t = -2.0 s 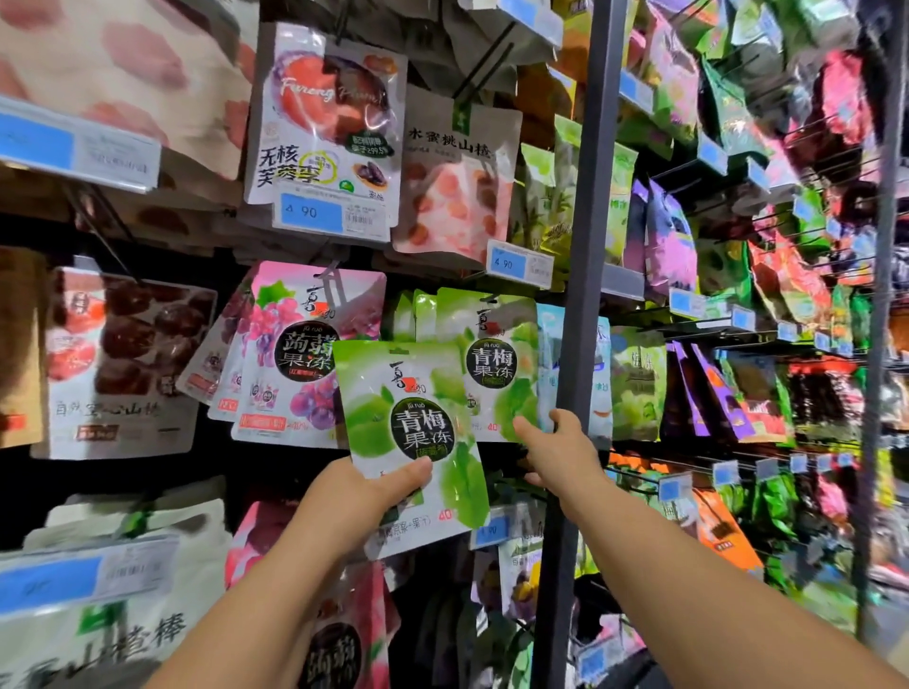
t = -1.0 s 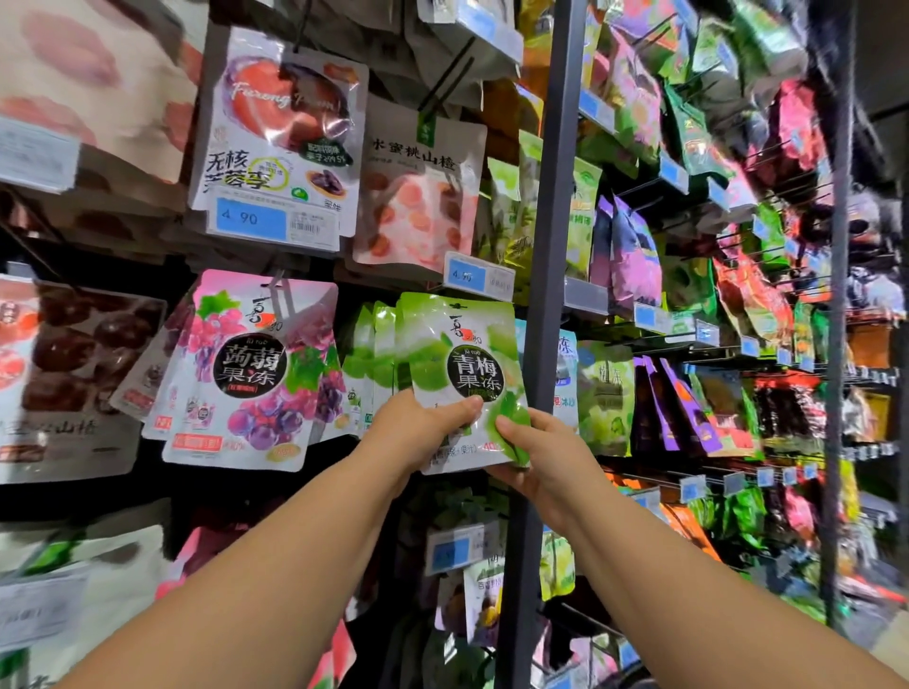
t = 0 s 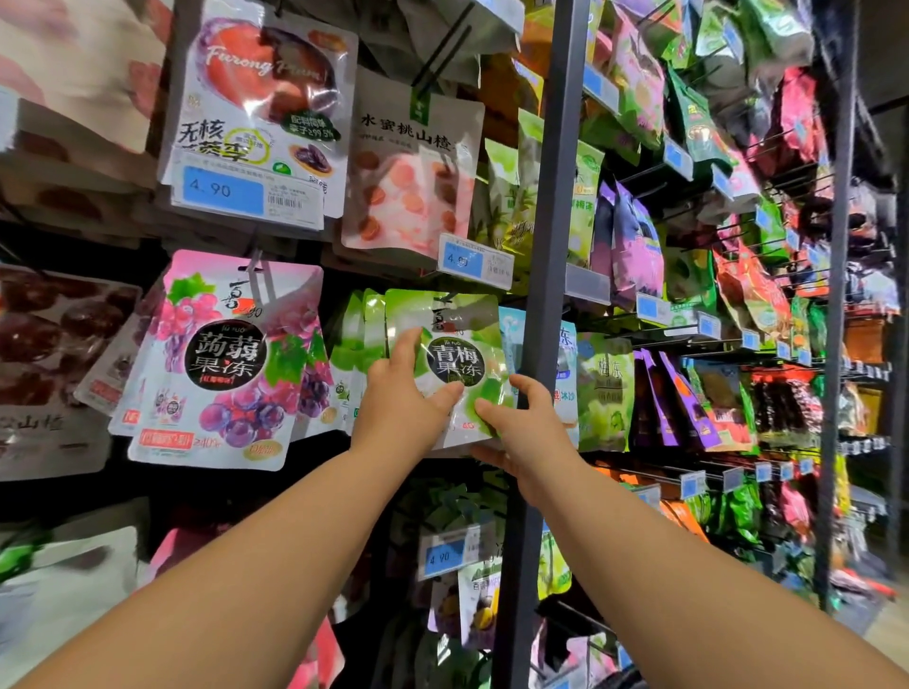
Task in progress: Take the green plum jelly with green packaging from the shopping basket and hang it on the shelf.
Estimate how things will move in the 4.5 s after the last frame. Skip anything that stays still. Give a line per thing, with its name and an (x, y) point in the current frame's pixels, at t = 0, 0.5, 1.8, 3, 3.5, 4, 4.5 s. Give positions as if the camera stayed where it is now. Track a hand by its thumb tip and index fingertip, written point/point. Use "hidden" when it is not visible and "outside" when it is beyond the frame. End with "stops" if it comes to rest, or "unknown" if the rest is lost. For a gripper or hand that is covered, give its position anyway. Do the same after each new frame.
green plum jelly pouch: (449, 371) (441, 372) (416, 369) (422, 374) hidden hidden hidden
left hand: (460, 379)/(415, 318) (455, 376)/(417, 332) (421, 391)/(386, 353) outside outside outside outside
right hand: (475, 399)/(500, 374) (466, 396)/(474, 357) (444, 392)/(456, 369) outside outside outside outside

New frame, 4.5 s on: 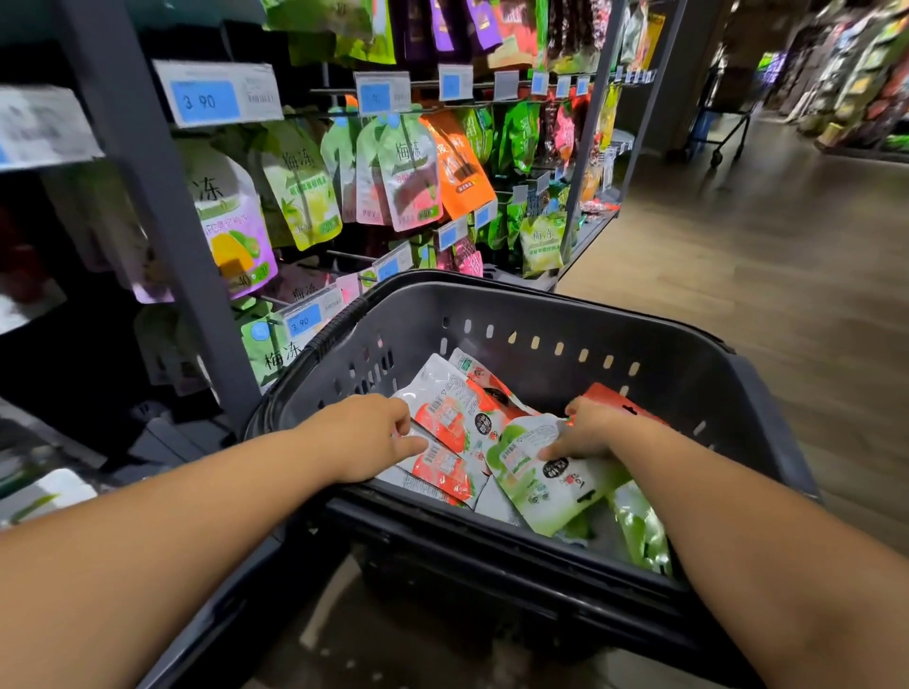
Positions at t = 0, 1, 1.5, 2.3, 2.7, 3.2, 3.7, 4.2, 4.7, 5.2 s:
green plum jelly pouch: (551, 472) (496, 452) (492, 440) (436, 368) (425, 361) (414, 354) (420, 357) (412, 352) (406, 344) (405, 346)
green plum jelly pouch: hidden hidden hidden hidden hidden hidden (589, 506) (537, 471) (510, 426) (499, 416)
left hand: (427, 437)/(402, 434) (423, 420)/(401, 426) (424, 420)/(401, 426) (440, 418)/(428, 407) (419, 408)/(410, 399) (411, 399)/(402, 380) (414, 399)/(400, 390) (412, 400)/(401, 383) (408, 393)/(397, 378) (409, 395)/(398, 374)
right hand: (536, 454)/(571, 412) (508, 420)/(507, 420) (506, 405)/(504, 401) (479, 314)/(466, 306) (475, 325)/(467, 326) (550, 500)/(561, 488) (541, 487)/(554, 481) (523, 415)/(527, 411) (532, 391)/(523, 385) (515, 419)/(510, 381)

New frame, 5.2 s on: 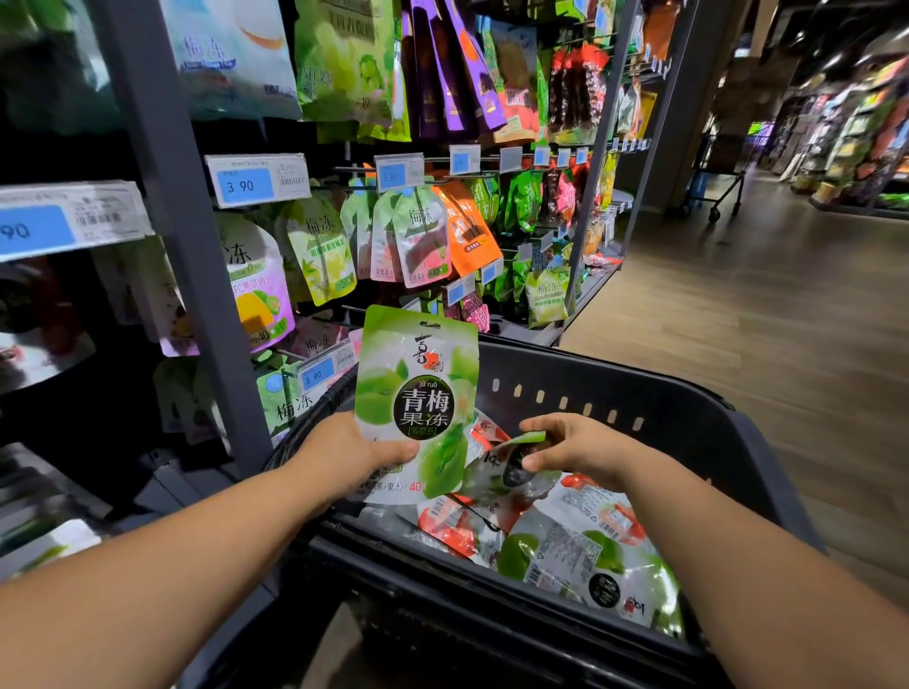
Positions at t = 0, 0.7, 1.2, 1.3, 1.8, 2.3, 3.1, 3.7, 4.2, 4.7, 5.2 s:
green plum jelly pouch: (415, 406) (413, 406) (402, 381) (397, 378) (370, 374) (303, 298) (69, 194) (28, 178) (9, 184) outside outside
green plum jelly pouch: (504, 472) (513, 469) (500, 396) (491, 390) (457, 383) (374, 279) outside outside outside outside outside
left hand: (416, 451)/(406, 429) (413, 449)/(403, 439) (425, 412)/(416, 408) (431, 401)/(422, 399) (410, 416)/(392, 417) (338, 311)/(320, 305) outside outside outside outside unknown
right hand: (520, 476)/(515, 436) (526, 423)/(531, 434) (524, 334)/(516, 336) (515, 327)/(508, 334) (483, 304)/(479, 305) (369, 371)/(406, 306) outside outside outside outside outside

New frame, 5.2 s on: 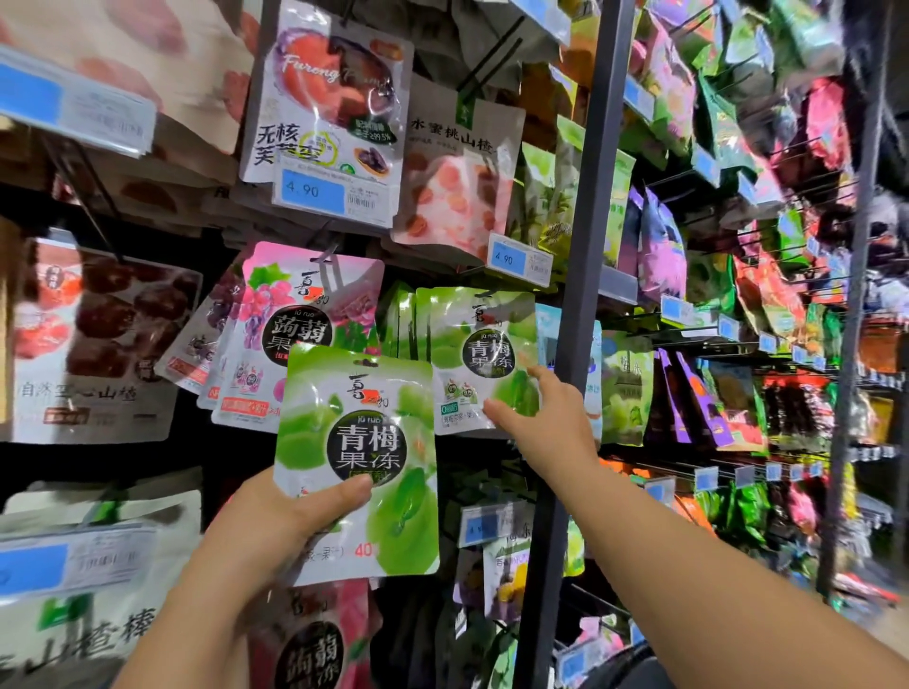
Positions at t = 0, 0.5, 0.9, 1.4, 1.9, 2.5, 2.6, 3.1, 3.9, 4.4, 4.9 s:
green plum jelly pouch: (361, 462) (428, 437) (469, 394) (489, 366) (482, 368) (458, 367) (459, 367) (440, 360) stops
green plum jelly pouch: (483, 359) (487, 331) hidden hidden hidden hidden hidden hidden hidden hidden hidden
left hand: (391, 501)/(370, 462) (461, 462)/(439, 445) (501, 399)/(474, 383) (515, 359)/(461, 290) (503, 355)/(458, 307) (471, 372)/(431, 324) (471, 378)/(433, 336) (483, 454)/(452, 426) outside outside outside
right hand: (486, 397)/(526, 364) (493, 402)/(485, 432) (492, 412)/(507, 393) (512, 375)/(543, 330) (503, 373)/(522, 341) (481, 388)/(507, 349) (484, 391)/(506, 347) (525, 438)/(529, 419) outside outside outside

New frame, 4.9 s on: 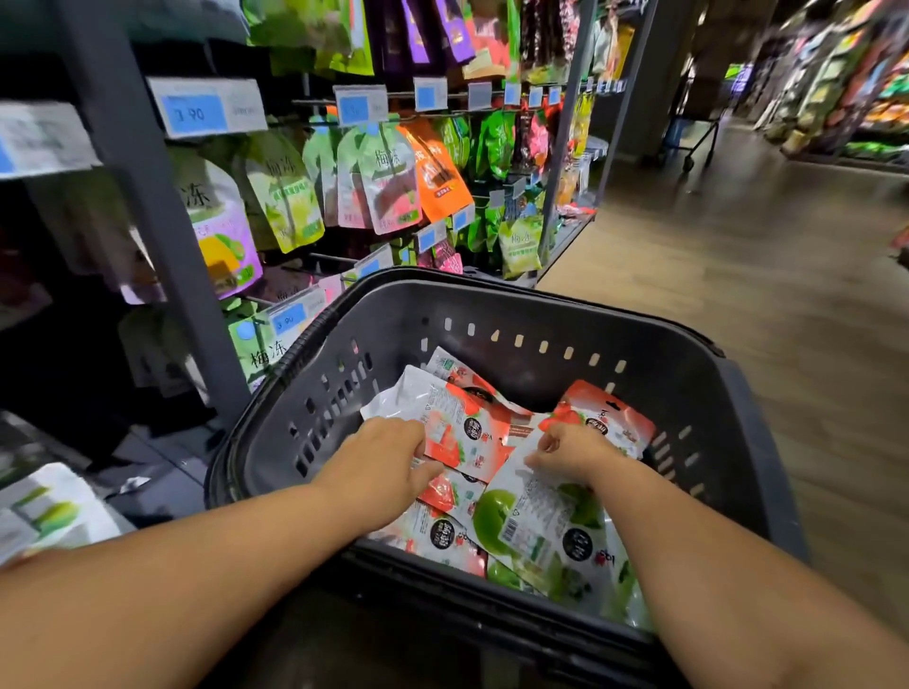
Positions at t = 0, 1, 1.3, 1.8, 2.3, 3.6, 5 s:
green plum jelly pouch: (554, 528) (534, 517) (506, 464) (480, 413) (477, 402) (431, 391) (426, 424)
left hand: (444, 456)/(419, 450) (434, 446)/(411, 443) (434, 440)/(413, 433) (445, 451)/(429, 410) (441, 462)/(458, 407) (444, 460)/(431, 431) (440, 475)/(412, 458)
right hand: (526, 458)/(541, 454) (516, 460)/(530, 465) (508, 409)/(517, 414) (500, 371)/(503, 380) (504, 376)/(507, 384) (457, 355)/(452, 341) (537, 542)/(536, 515)

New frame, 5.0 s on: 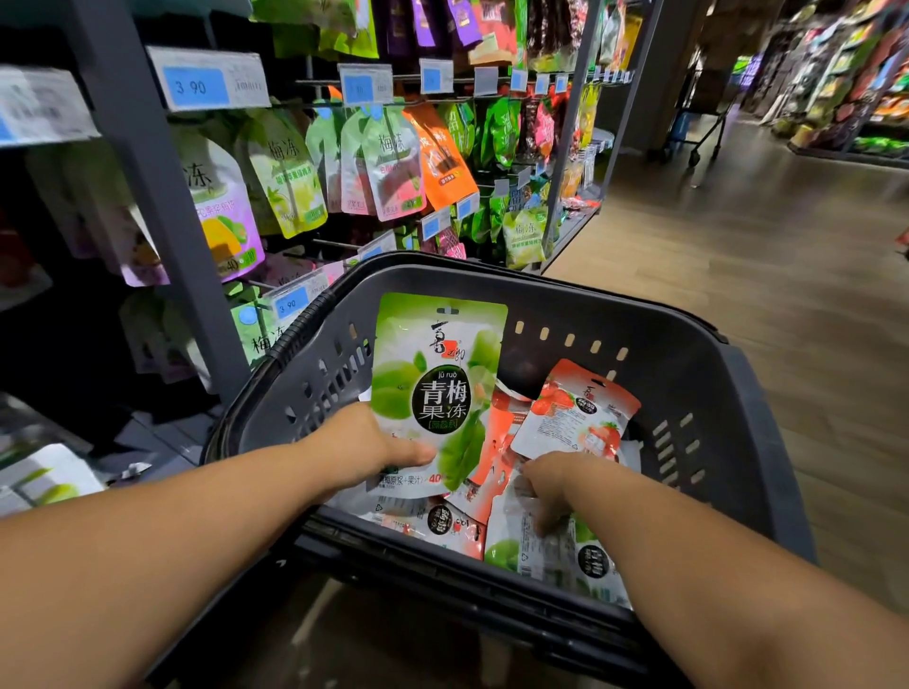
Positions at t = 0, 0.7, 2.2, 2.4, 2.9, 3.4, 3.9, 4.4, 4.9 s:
green plum jelly pouch: (433, 398) (411, 364) (389, 338) (369, 323) (367, 299) (301, 237) (163, 197) outside outside
green plum jelly pouch: (558, 547) (549, 483) (499, 397) (504, 352) (461, 255) (358, 114) hidden hidden hidden
left hand: (445, 458)/(416, 443) (419, 415)/(393, 423) (404, 386)/(376, 389) (390, 372)/(372, 374) (408, 346)/(402, 337) (395, 287)/(380, 278) (266, 256)/(259, 246) (7, 9)/outside outside
right hand: (541, 530)/(540, 503) (526, 431)/(547, 433) (512, 377)/(530, 385) (529, 342)/(549, 359) (506, 280)/(504, 287) (461, 221)/(464, 256) (329, 308)/(368, 197) (190, 72)/(227, 48) outside

